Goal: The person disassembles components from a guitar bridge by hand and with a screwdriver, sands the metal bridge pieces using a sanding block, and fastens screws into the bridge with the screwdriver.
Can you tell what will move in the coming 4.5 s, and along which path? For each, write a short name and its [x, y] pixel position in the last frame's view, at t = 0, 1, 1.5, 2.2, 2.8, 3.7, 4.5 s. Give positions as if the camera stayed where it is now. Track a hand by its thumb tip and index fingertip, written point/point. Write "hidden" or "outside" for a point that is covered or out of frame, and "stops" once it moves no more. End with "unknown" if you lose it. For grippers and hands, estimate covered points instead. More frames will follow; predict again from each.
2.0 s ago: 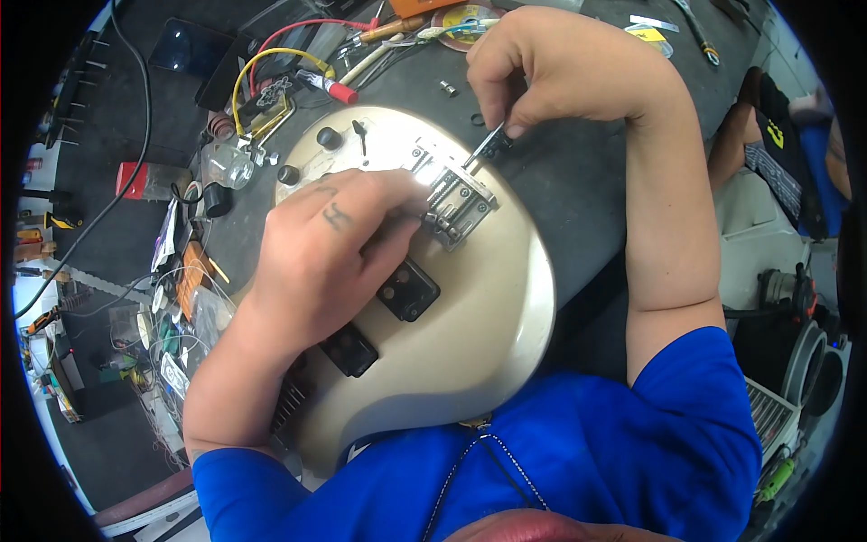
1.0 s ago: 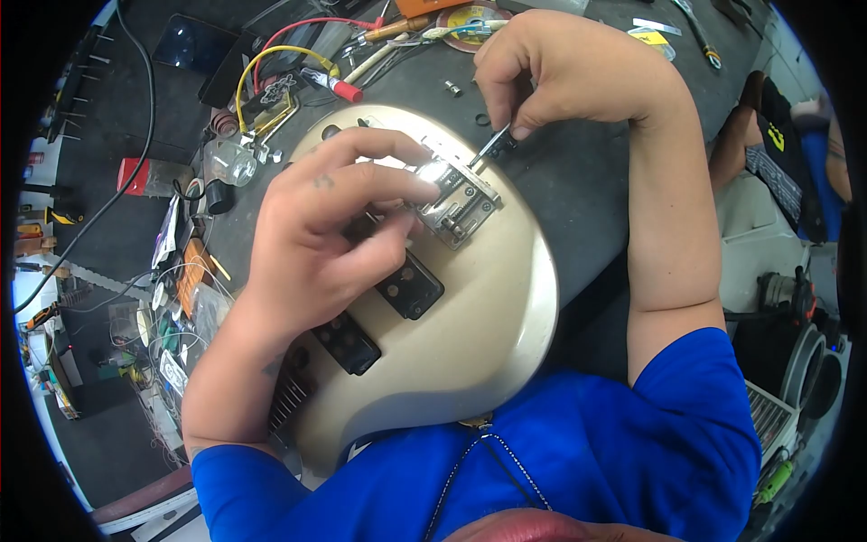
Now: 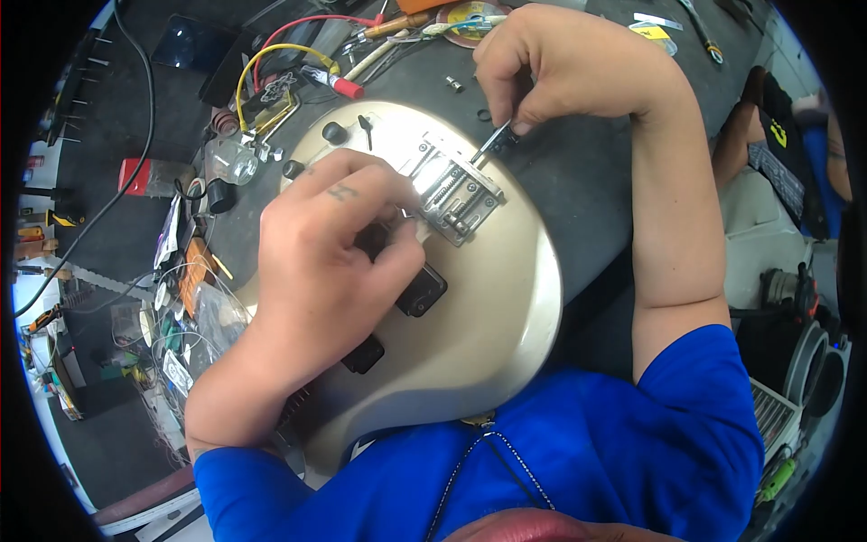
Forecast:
small metal bridge saddle: [412, 220] [439, 215] stops
left hand: [399, 226]/[402, 209] [424, 227]/[427, 216] [425, 223]/[425, 217] [425, 225]/[425, 216] stops

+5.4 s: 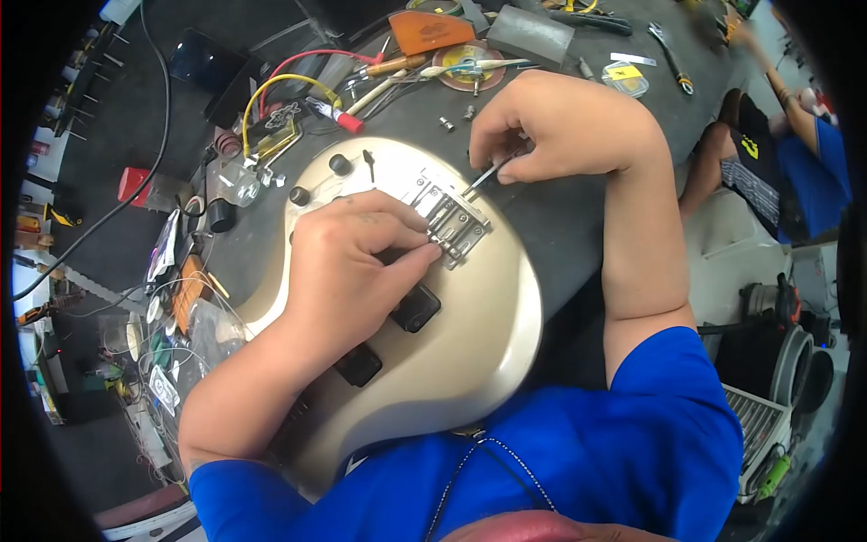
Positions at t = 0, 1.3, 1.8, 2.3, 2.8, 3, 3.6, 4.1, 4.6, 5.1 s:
yellow and black screwdriver: [490, 172] [494, 171] [487, 169] [479, 174] [481, 171] [481, 169] [480, 170] [486, 164] [484, 100] [564, 100]
small metal bridge saddle: [436, 238] [435, 241] [434, 240] [432, 237] [430, 237] [430, 236] [427, 236] [413, 220] [399, 203] [383, 186]
left hand: [426, 254]/[423, 243] [425, 251]/[424, 241] [425, 251]/[424, 241] [422, 252]/[419, 242] [421, 254]/[417, 245] [421, 253]/[417, 245] [413, 248]/[414, 234] [414, 245]/[433, 234] [412, 247]/[430, 236] [390, 197]/[396, 166]
right hand: [506, 173]/[493, 161] [508, 180]/[493, 167] [501, 171]/[491, 163] [502, 163]/[488, 156] [508, 161]/[491, 153] [503, 166]/[488, 157] [504, 164]/[491, 152] [510, 152]/[497, 147] [497, 86]/[490, 68] [457, 98]/[448, 81]

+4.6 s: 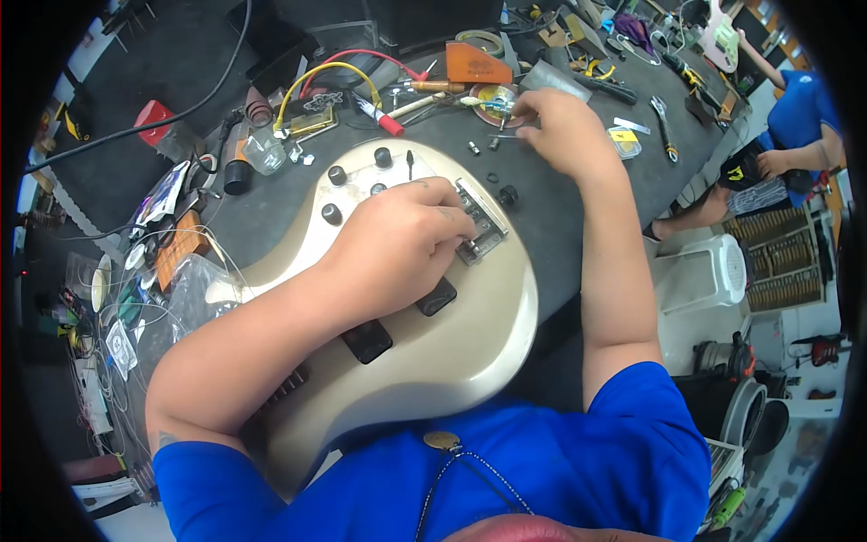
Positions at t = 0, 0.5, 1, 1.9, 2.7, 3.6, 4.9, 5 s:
small metal bridge saddle: [447, 200] [439, 182] [440, 158] [375, 70] hidden hidden [397, 49] [397, 50]
gray-green sanding block: [558, 81] [558, 81] [558, 81] outside [420, 53] [428, 56] [435, 44] [436, 44]
left hand: [446, 241]/[464, 234] [446, 191]/[451, 169] [416, 148]/[429, 139] [363, 68]/[363, 59] [389, 56]/[393, 45] [395, 56]/[401, 52] [385, 48]/[391, 42] [383, 48]/[389, 42]
right hand: [525, 128]/[522, 112] [502, 129]/[496, 114] [454, 175]/[457, 134] [489, 5]/outside [409, 74]/[415, 32] [425, 84]/[419, 39] [427, 71]/[418, 25] [428, 74]/[418, 26]

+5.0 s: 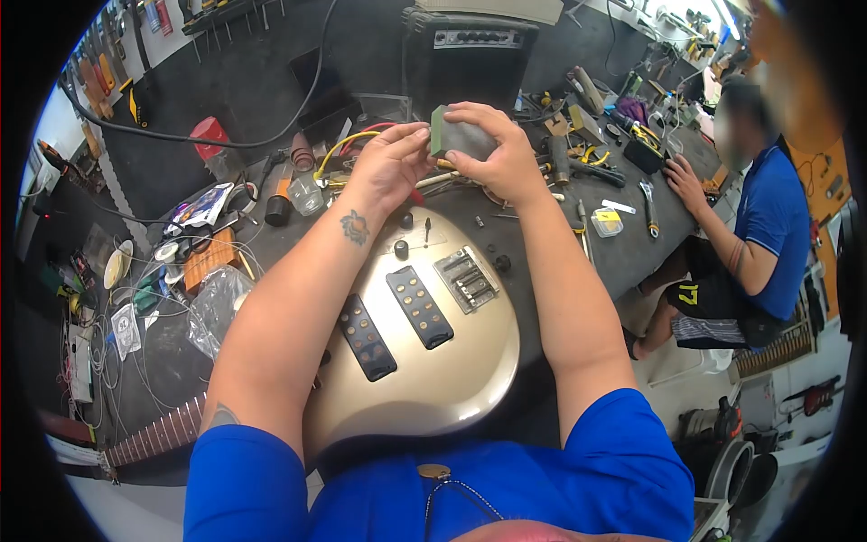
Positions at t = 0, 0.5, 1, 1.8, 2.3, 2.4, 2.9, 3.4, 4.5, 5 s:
gray-green sanding block: [461, 134] [463, 135] [448, 139] [473, 127] [472, 126] [482, 122] [459, 136] [462, 130] [444, 138] [456, 130]
right hand: [452, 159]/[449, 118] [455, 156]/[452, 118] [440, 161]/[440, 121] [452, 146]/[459, 109] [461, 141]/[467, 108] [468, 133]/[481, 103] [448, 155]/[450, 117] [453, 148]/[453, 110] [438, 159]/[439, 119] [442, 150]/[448, 113]

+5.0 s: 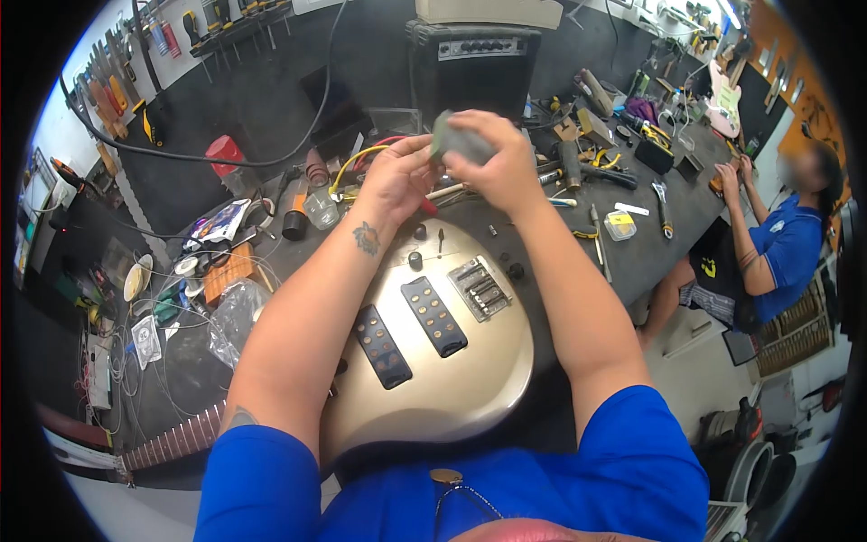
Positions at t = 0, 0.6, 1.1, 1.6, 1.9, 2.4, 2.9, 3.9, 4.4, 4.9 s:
gray-green sanding block: [462, 142] [464, 141] [478, 128] [504, 124] [484, 129] [455, 146] [464, 145] [488, 131] [472, 134] [467, 138]
right hand: [450, 161]/[454, 125] [450, 160]/[457, 123] [463, 142]/[475, 113] [492, 123]/[506, 108] [472, 137]/[482, 112] [444, 173]/[445, 129] [452, 171]/[453, 132] [480, 152]/[481, 109] [464, 158]/[463, 111] [469, 155]/[465, 110]

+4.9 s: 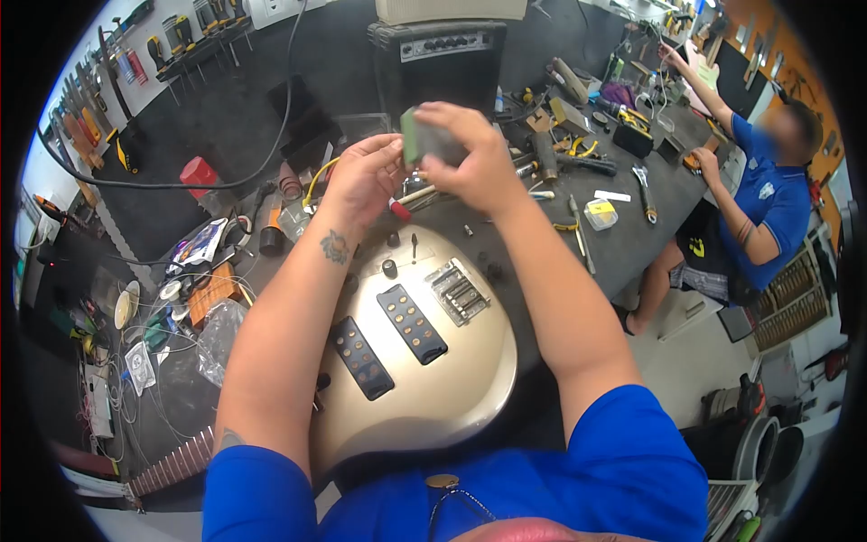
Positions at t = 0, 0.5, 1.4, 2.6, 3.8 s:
gray-green sanding block: [431, 140] [428, 147] [451, 139] [417, 194] [401, 160]
left hand: [396, 141]/[407, 139] [389, 139]/[401, 134] [376, 147]/[387, 140] [390, 148]/[400, 145] [391, 150]/[398, 145]
right hand: [435, 157]/[426, 111] [425, 167]/[417, 120] [446, 158]/[448, 126] [421, 220]/[426, 168] [391, 183]/[395, 131]

